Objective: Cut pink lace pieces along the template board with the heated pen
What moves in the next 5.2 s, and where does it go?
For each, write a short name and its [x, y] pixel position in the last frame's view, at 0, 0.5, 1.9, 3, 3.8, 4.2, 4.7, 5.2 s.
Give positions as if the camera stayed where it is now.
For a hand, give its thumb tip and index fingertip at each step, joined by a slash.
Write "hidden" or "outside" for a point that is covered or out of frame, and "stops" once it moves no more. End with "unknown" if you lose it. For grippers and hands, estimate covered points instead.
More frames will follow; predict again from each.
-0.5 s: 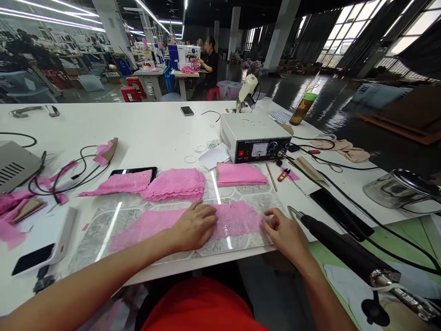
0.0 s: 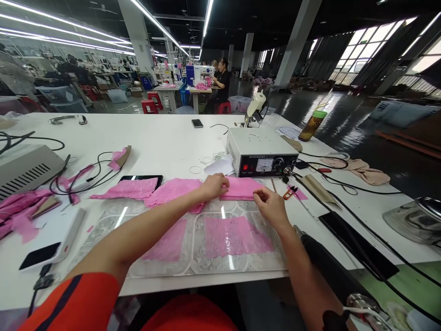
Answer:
sheer pink fabric piece: [241, 188] [240, 187] [237, 236] [228, 227] [225, 226] [242, 246] [242, 238] [242, 238]
sheer pink fabric piece: [241, 188] [240, 188] [237, 236] [227, 227] [224, 225] [241, 235] [191, 226] [171, 239]
left hand: [226, 190]/[227, 190] [228, 188]/[229, 190] [214, 240]/[211, 246] [269, 244]/[268, 247] [268, 238]/[268, 248] [254, 219]/[253, 225] [177, 210]/[172, 216] [128, 235]/[129, 242]
right hand: [255, 195]/[253, 196] [254, 192]/[251, 193] [267, 246]/[260, 239] [276, 247]/[274, 238] [279, 247]/[276, 242] [280, 254]/[276, 253] [203, 255]/[205, 249] [188, 249]/[184, 254]

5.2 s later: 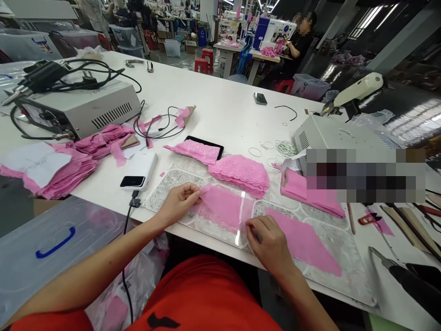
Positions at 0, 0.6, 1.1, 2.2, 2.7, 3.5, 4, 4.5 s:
black heated pen: [413, 291] [413, 291] [413, 291] [413, 291] [413, 291] outside outside outside
sheer pink fabric piece: [222, 206] [223, 205] [217, 206] [216, 205] [208, 192] stops
left hand: [205, 192]/[199, 196] [200, 193]/[197, 198] [187, 201]/[187, 204] [194, 212]/[208, 203] [255, 219]/[265, 220] [298, 241]/[318, 244] [316, 259]/[340, 261] [315, 259]/[335, 256]
right hand: [250, 225]/[246, 228] [251, 211]/[251, 216] [245, 211]/[244, 208] [240, 231]/[234, 227] [356, 279]/[351, 272] outside outside outside

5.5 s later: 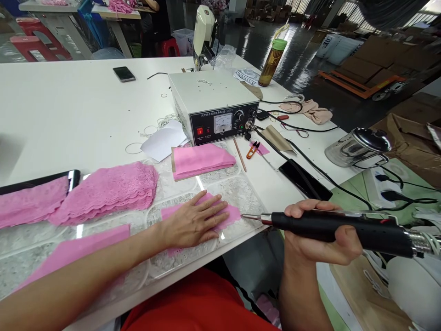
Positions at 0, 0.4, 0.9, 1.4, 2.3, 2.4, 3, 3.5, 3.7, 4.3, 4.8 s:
black heated pen: [339, 230] [334, 228] [342, 232] [296, 226] [231, 255] [229, 256] [223, 265] [201, 280] [172, 297] [147, 309] [146, 308]
right hand: [342, 229]/[322, 208] [332, 224]/[316, 210] [340, 228]/[325, 210] [328, 212]/[298, 202] [240, 260]/[209, 238] [239, 261]/[207, 239] [224, 271]/[203, 254] [203, 289]/[179, 264] [172, 306]/[147, 279] [145, 327]/[125, 294] [143, 324]/[125, 290]

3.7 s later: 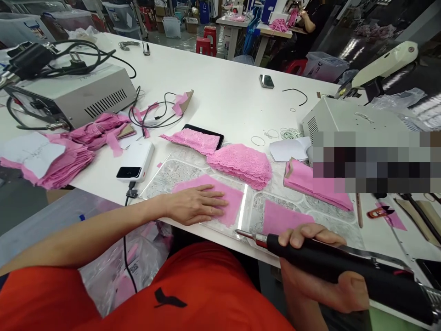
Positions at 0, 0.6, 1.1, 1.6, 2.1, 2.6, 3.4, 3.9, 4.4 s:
black heated pen: [341, 268] [318, 257] [318, 256] [318, 255] [314, 253] [316, 253] [323, 254] [318, 255] [316, 255]
left hand: [211, 220]/[226, 216] [205, 219]/[221, 217] [204, 219]/[218, 218] [205, 221]/[219, 219] [204, 221]/[218, 219] [204, 221]/[219, 218] [204, 222]/[218, 216] [206, 232]/[221, 222] [205, 232]/[219, 222]
right hand: [348, 274]/[320, 239] [324, 268]/[302, 235] [325, 265]/[302, 232] [324, 262]/[301, 229] [312, 257]/[295, 234] [320, 257]/[300, 230] [328, 259]/[306, 230] [320, 257]/[300, 230] [308, 251]/[294, 232]

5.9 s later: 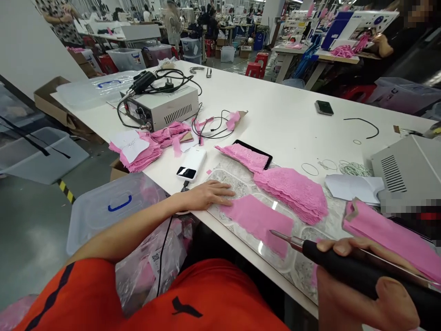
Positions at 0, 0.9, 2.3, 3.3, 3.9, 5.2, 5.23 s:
black heated pen: [369, 278] [273, 219] [273, 217] [276, 211] [273, 205] [337, 202] [335, 201]
left hand: [212, 199]/[232, 207] [216, 201]/[232, 208] [213, 198]/[227, 207] [213, 194]/[220, 204] [214, 197]/[221, 207] [241, 208]/[249, 205] [241, 208]/[249, 205]
right hand: [374, 284]/[371, 251] [265, 215]/[262, 198] [264, 212]/[260, 200] [266, 203]/[264, 192] [263, 197]/[263, 191] [309, 187]/[320, 186] [307, 187]/[318, 186]

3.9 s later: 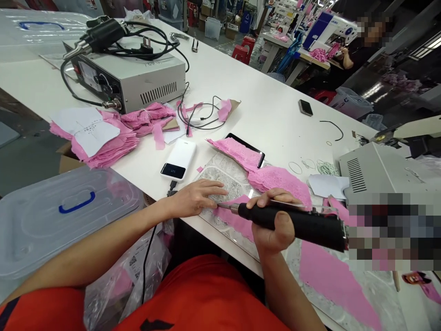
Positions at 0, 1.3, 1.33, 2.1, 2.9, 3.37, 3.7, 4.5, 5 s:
black heated pen: [293, 222] [343, 211] [341, 210] [331, 210] [407, 240] [410, 252] [413, 254] [408, 253] [431, 272]
left hand: [208, 201]/[215, 211] [238, 212]/[245, 207] [238, 212]/[245, 207] [237, 213]/[245, 208] [249, 213]/[255, 209] [276, 240]/[280, 233] [275, 241]/[279, 234] [274, 240]/[279, 234] [273, 264]/[283, 255]
right hand: [279, 211]/[279, 203] [316, 195]/[325, 193] [314, 195]/[323, 193] [302, 194]/[313, 192] [358, 216]/[373, 215] [368, 227]/[379, 226] [372, 229]/[383, 227] [367, 227]/[376, 231] [385, 248]/[392, 245]

